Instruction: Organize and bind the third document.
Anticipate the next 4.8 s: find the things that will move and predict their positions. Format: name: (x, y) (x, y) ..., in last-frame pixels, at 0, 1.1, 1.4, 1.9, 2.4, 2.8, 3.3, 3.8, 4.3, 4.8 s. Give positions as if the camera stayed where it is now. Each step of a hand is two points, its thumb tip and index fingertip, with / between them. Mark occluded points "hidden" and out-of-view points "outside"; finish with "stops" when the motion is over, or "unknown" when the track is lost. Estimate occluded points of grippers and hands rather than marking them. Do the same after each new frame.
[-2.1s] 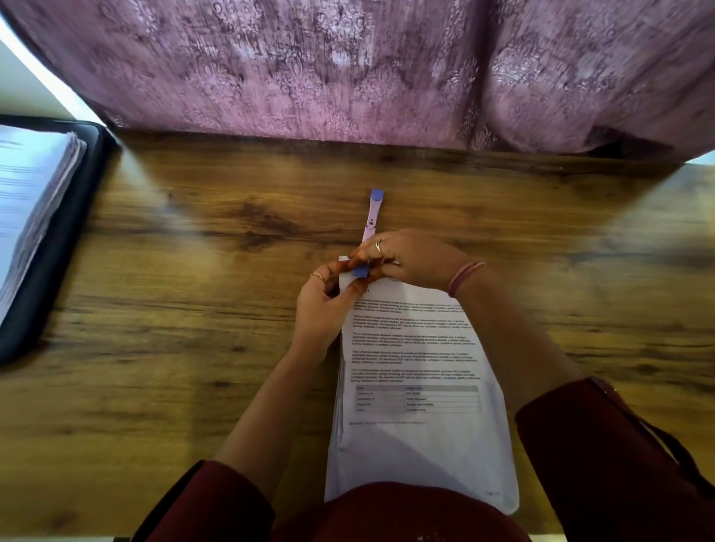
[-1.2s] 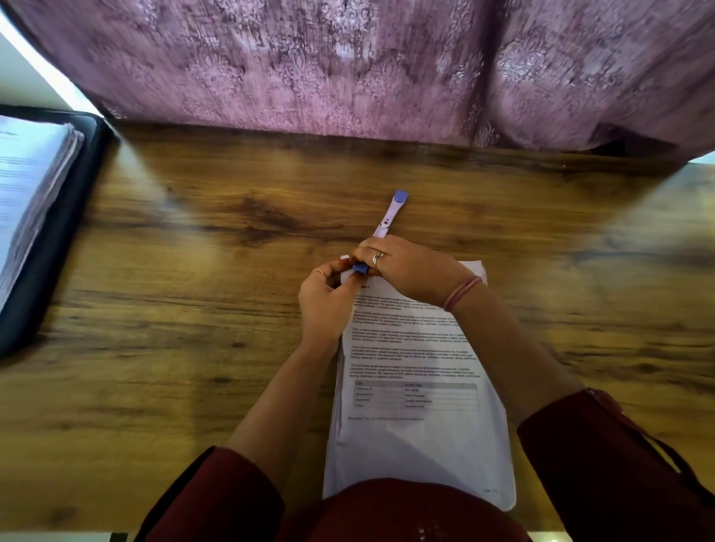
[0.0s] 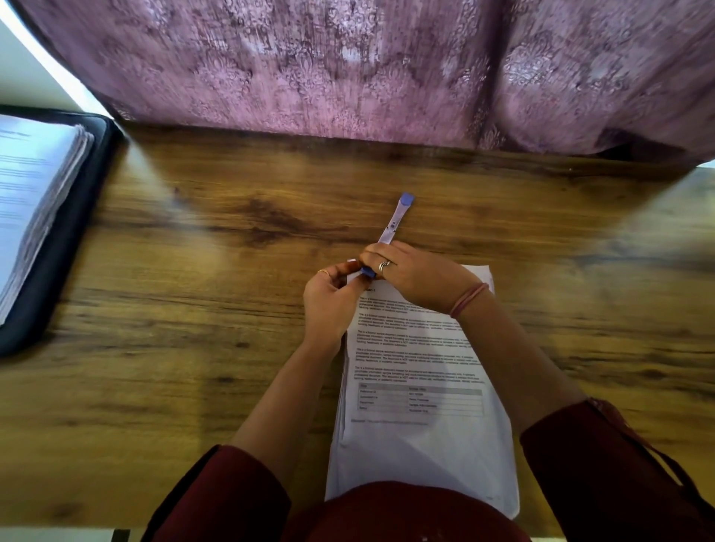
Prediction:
small stapler with purple tips: (387, 236) (393, 235) (386, 234) (392, 247) (398, 248) (390, 249) (375, 246) (374, 244) (372, 251) (378, 252)
left hand: (369, 277)/(365, 268) (368, 275)/(365, 265) (372, 277)/(370, 263) (381, 281)/(378, 262) (381, 288)/(371, 265) (387, 291)/(361, 262) (373, 271)/(372, 287) (369, 264)/(366, 283) (364, 277)/(370, 286) (361, 280)/(371, 285)
right hand: (382, 271)/(357, 249) (379, 254)/(388, 217) (381, 250)/(392, 213) (391, 256)/(391, 218) (396, 250)/(393, 224) (386, 249)/(381, 231) (368, 251)/(369, 245) (355, 256)/(369, 259) (359, 259)/(368, 258) (364, 245)/(373, 256)

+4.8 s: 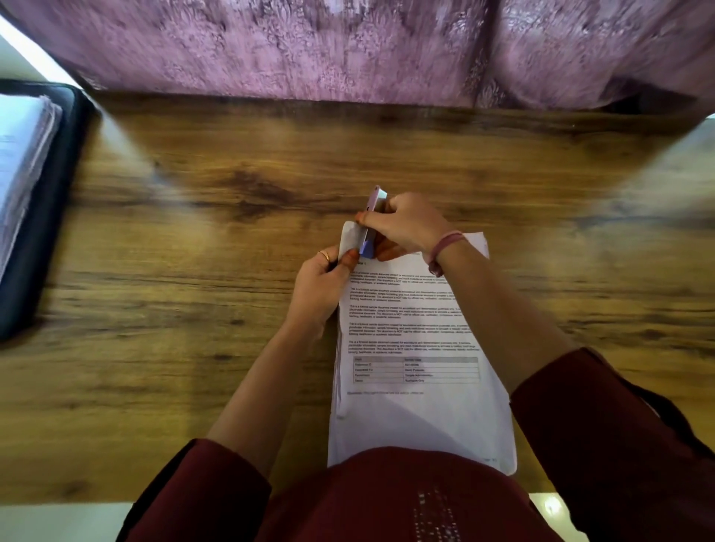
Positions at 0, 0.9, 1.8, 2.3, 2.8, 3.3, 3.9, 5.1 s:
left hand: (355, 251)/(366, 255) (360, 251)/(362, 266) (361, 249)/(361, 266) (359, 239)/(363, 244) (363, 242)/(363, 246) (364, 245)/(363, 247) (364, 250)/(352, 234) (366, 244)/(347, 236)
right hand: (357, 214)/(366, 226) (346, 226)/(361, 237) (353, 223)/(367, 235) (356, 222)/(363, 236) (356, 226)/(363, 231) (359, 222)/(368, 234) stops

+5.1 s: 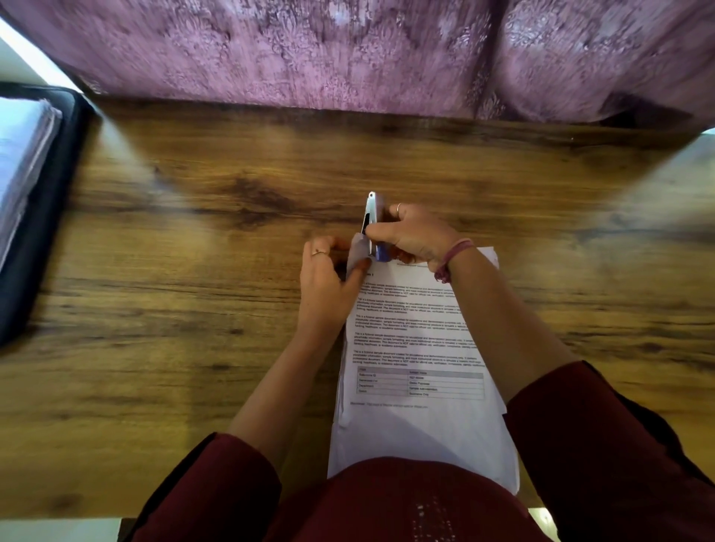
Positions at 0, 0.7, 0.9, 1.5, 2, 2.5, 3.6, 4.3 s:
left hand: (368, 254)/(349, 245) (370, 255)/(358, 245) (371, 256)/(355, 247) (371, 262)/(348, 237) (380, 259)/(360, 262) (378, 260)/(351, 264) (365, 269)/(361, 244) (371, 253)/(360, 242)
right hand: (362, 229)/(366, 224) (368, 220)/(370, 213) (370, 223)/(370, 214) (372, 233)/(370, 211) (367, 236)/(368, 211) (365, 245)/(362, 233) (354, 224)/(361, 234) (361, 215)/(370, 204)

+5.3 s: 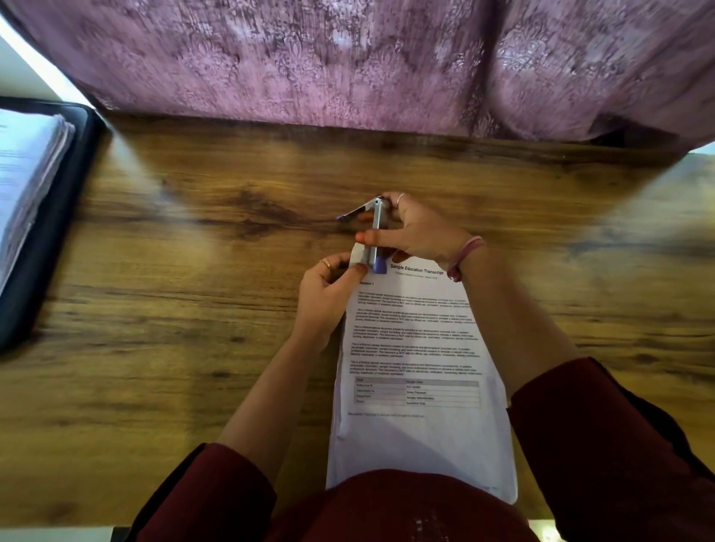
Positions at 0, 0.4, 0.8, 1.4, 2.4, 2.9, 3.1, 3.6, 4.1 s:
left hand: (365, 265)/(366, 259) (381, 276)/(356, 255) (380, 270)/(366, 274) (387, 270)/(362, 277) (380, 270)/(362, 277) (370, 272)/(368, 265) (371, 269)/(369, 262) (378, 265)/(357, 253) (373, 264)/(370, 256)
right hand: (358, 235)/(371, 196) (362, 235)/(370, 225) (355, 237)/(360, 221) (360, 257)/(364, 245) (365, 262)/(369, 254) (365, 225)/(367, 229) (372, 227)/(376, 227) (369, 230)/(382, 219) (372, 228)/(380, 202)

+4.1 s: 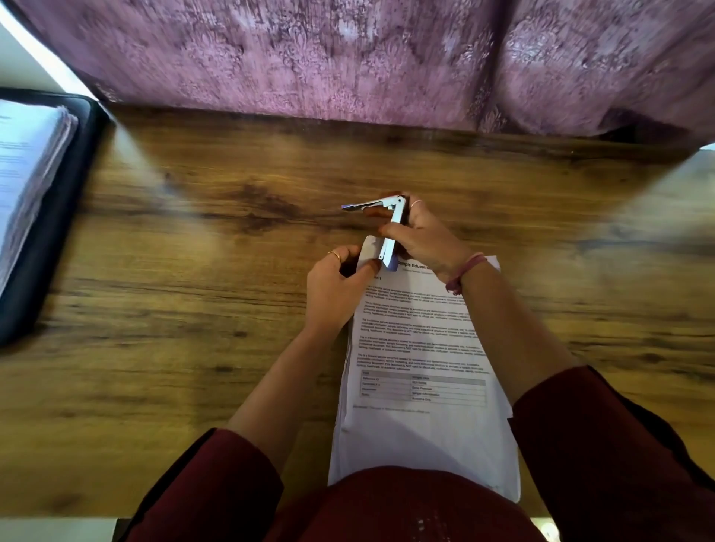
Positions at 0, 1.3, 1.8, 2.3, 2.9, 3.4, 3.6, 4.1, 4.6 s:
left hand: (377, 259)/(374, 252) (366, 262)/(363, 248) (367, 260)/(358, 246) (372, 254)/(362, 251) (370, 261)/(360, 250) (369, 254)/(362, 255) (367, 257)/(365, 255) (369, 256)/(357, 254) (368, 255)/(357, 254)
right hand: (377, 223)/(385, 197) (375, 228)/(378, 216) (375, 228)/(383, 229) (370, 243)/(386, 224) (363, 243)/(384, 228) (372, 233)/(377, 224) (368, 245)/(378, 224) (368, 240)/(378, 228) (373, 243)/(379, 230)

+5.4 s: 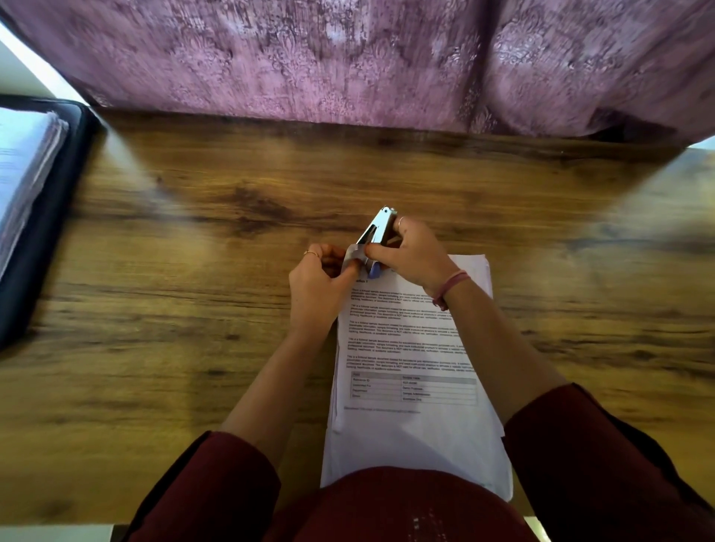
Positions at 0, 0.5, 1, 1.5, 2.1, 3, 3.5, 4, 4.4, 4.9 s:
small stapler with purple tips: (377, 239) (377, 242) (378, 243) (376, 241) (372, 245) (404, 231) (425, 264) (591, 283) (599, 301) (568, 302)
printed paper document stack: (413, 363) (413, 363) (414, 364) (413, 365) (412, 364) (415, 362) (418, 362) (455, 347) (442, 349) (437, 350)
left hand: (359, 258)/(346, 254) (359, 260)/(347, 256) (359, 260)/(347, 255) (358, 259)/(346, 254) (353, 268)/(343, 261) (357, 272)/(351, 258) (352, 290)/(354, 294) (393, 277)/(397, 278) (390, 288)/(393, 290) (385, 291)/(388, 292)
right hand: (359, 248)/(373, 233) (361, 250)/(373, 236) (364, 254)/(373, 242) (360, 249)/(371, 229) (361, 258)/(365, 239) (399, 225)/(398, 223) (426, 244)/(425, 240) (558, 272)/(580, 268) (565, 297)/(586, 296) (540, 304)/(558, 294)

